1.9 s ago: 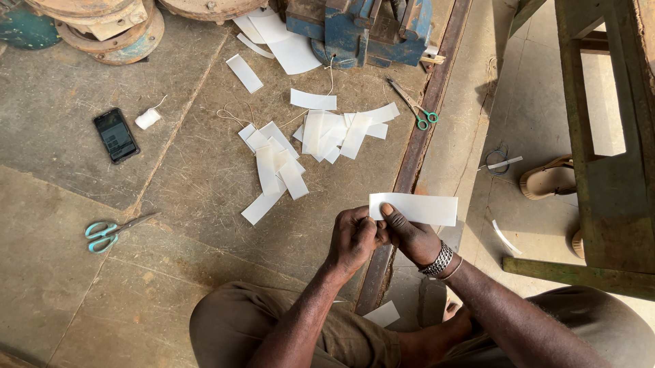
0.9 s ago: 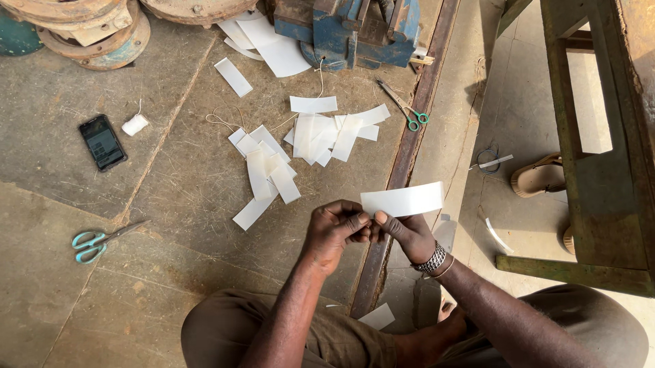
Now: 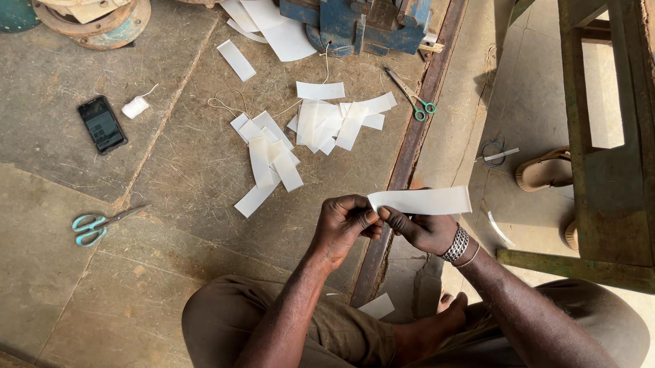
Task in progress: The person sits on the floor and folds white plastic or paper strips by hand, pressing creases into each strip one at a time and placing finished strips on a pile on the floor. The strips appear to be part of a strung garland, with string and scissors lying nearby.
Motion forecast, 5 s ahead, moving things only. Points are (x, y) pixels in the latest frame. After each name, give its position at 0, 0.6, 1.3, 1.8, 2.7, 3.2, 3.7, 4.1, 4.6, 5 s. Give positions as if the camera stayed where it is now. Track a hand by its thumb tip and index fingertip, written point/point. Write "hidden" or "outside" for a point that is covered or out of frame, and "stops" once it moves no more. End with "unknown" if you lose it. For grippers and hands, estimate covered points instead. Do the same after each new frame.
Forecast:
white plastic strip: (420, 201) (414, 208) (418, 195) (410, 210) (413, 212) (409, 217) (418, 207) (416, 216) (411, 221) (414, 214)
left hand: (375, 211)/(377, 212) (374, 209)/(377, 210) (368, 209)/(374, 210) (370, 212)/(372, 213) (368, 211)/(371, 211) (369, 210)/(371, 210) (365, 209)/(367, 206) (366, 209)/(369, 207) (369, 209)/(371, 209) (360, 204)/(364, 201)
right hand: (386, 216)/(382, 210) (380, 215)/(378, 214) (386, 209)/(375, 209) (376, 215)/(372, 211) (379, 212)/(373, 202) (374, 209)/(370, 215) (382, 209)/(373, 212) (383, 216)/(381, 202) (373, 220)/(367, 221) (376, 216)/(369, 216)

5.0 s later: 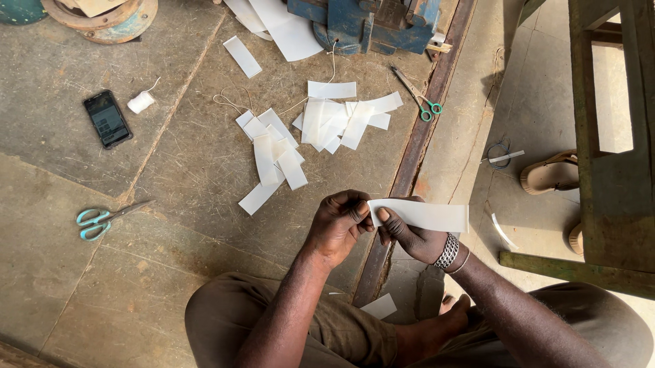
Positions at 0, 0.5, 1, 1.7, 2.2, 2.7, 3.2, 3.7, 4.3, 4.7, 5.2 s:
white plastic strip: (419, 215) (417, 214) (419, 213) (415, 216) (414, 213) (422, 203) (427, 201) (422, 203) (420, 203) (395, 187) (236, 164)
left hand: (364, 204)/(368, 201) (373, 200)/(376, 202) (369, 211)/(374, 224) (375, 207)/(384, 226) (378, 208)/(388, 223) (380, 215)/(392, 226) (381, 209)/(398, 218) (387, 210)/(392, 220) (383, 216)/(387, 227) (363, 198)/(367, 207) (330, 176)/(325, 177)
right hand: (380, 216)/(373, 216) (381, 213)/(374, 220) (385, 218)/(379, 234) (387, 222)/(377, 228) (388, 218)/(380, 225) (395, 210)/(391, 228) (398, 203)/(393, 221) (392, 202)/(388, 219) (389, 204)/(384, 219) (393, 192)/(376, 221) (383, 217)/(374, 238)

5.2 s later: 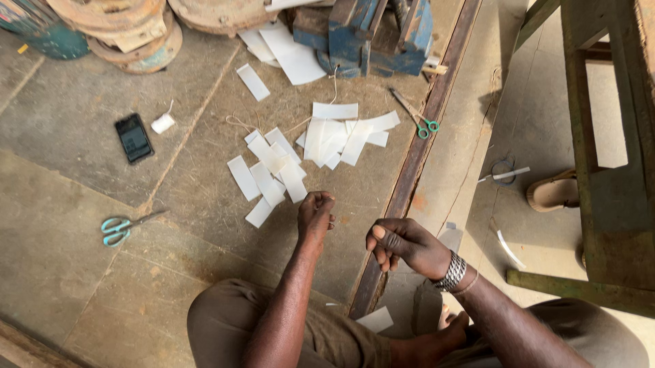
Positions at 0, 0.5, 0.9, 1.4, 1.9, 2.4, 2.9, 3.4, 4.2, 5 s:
white plastic strip: (313, 140) (311, 134) (334, 162) (263, 167) (260, 176) stops
bunch of white strips: (326, 142) (326, 142) (326, 142) (326, 142) (326, 139) (379, 183) (389, 181) (383, 183) (383, 183) (377, 195)
white plastic strip: (355, 144) (355, 144) (355, 144) (355, 144) (355, 144) (433, 154) (466, 168) (491, 179) (388, 110) hidden
white plastic strip: hidden hidden hidden hidden hidden (336, 143) (336, 143) (336, 143) (336, 143) (337, 187)
left hand: (333, 191)/(329, 192) (321, 149)/(294, 134) (340, 177)/(341, 167) (292, 174)/(292, 174) (345, 152)/(318, 122) (374, 193)/(373, 167) (384, 195)/(374, 160) (491, 208)/(499, 174) (382, 121)/(371, 95) (377, 176)/(372, 137)
right hand: (379, 230)/(372, 251) (380, 233)/(384, 246) (366, 224)/(369, 214) (376, 244)/(375, 231) (372, 254)/(372, 239) (367, 263)/(366, 245) (370, 276)/(368, 254) (404, 347)/(413, 346) (418, 350)/(412, 326) (407, 306)/(399, 269)

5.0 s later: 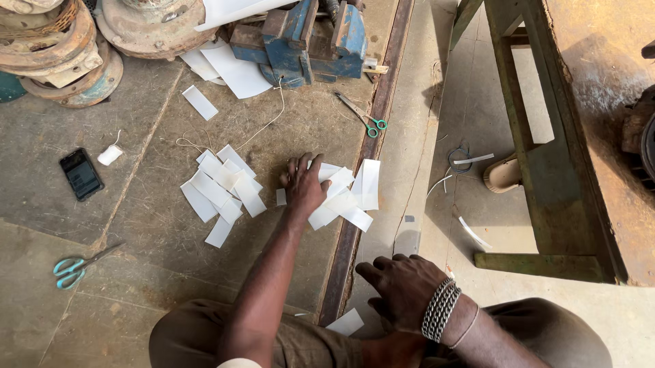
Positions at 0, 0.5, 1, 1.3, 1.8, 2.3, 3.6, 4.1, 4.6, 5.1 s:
white plastic strip: hidden (342, 179) (363, 163) (377, 173) (377, 195) (380, 193) (386, 204) (384, 219) (383, 223) (388, 214)
left hand: (336, 180)/(325, 143) (347, 187)/(338, 171) (351, 170)/(355, 160) (348, 193)/(350, 190) (329, 209)/(334, 208) (335, 215)/(343, 215) (335, 215)/(340, 214) (344, 219)/(347, 219) (347, 219)/(350, 219) (338, 214)/(342, 209)
right hand: (374, 305)/(364, 269) (376, 290)/(368, 256) (361, 227)/(367, 201) (356, 180)/(351, 196) (347, 206)/(339, 207) (348, 210)/(342, 210) (348, 209)/(353, 223) (347, 216)/(352, 219) (344, 215)/(349, 226) (354, 216)/(357, 220)

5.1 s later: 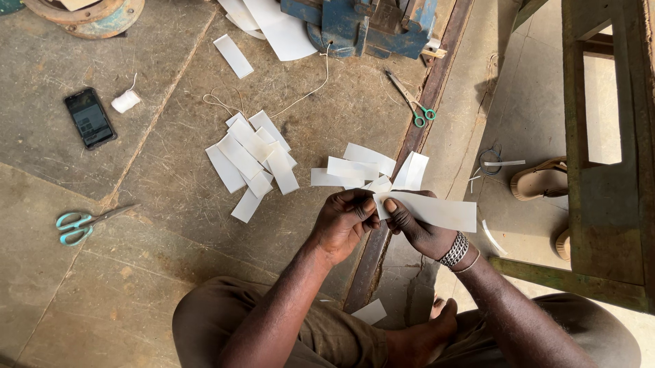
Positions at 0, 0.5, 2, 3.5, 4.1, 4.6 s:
white plastic strip: (426, 211) (422, 219) (419, 216) (411, 215) (417, 205) (416, 201)
left hand: (370, 202)/(375, 198) (373, 204)/(376, 200) (366, 201)/(371, 199) (372, 201)/(380, 215) stops
right hand: (391, 208)/(389, 211) (387, 214)/(389, 210) (383, 214)/(384, 216) (380, 216)/(376, 233) (385, 205)/(379, 225) (385, 201)/(379, 218)

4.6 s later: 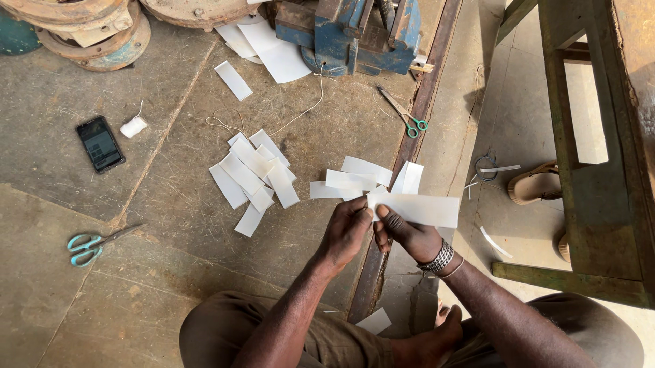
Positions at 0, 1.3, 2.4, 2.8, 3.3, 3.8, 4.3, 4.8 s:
white plastic strip: (413, 209) (358, 214) (421, 207) (415, 216) (421, 206) (418, 220) (426, 211) (420, 222)
left hand: (371, 211)/(380, 222) (346, 198)/(343, 195) (376, 220)/(379, 221) (375, 219)/(375, 222) (368, 217)/(372, 215) stops
right hand: (384, 210)/(378, 228) (371, 241)/(371, 241) (387, 219)/(380, 218) (380, 218)/(377, 225) (387, 213)/(380, 220) (382, 216)/(377, 222) (390, 213)/(382, 220) (385, 220)/(380, 219)

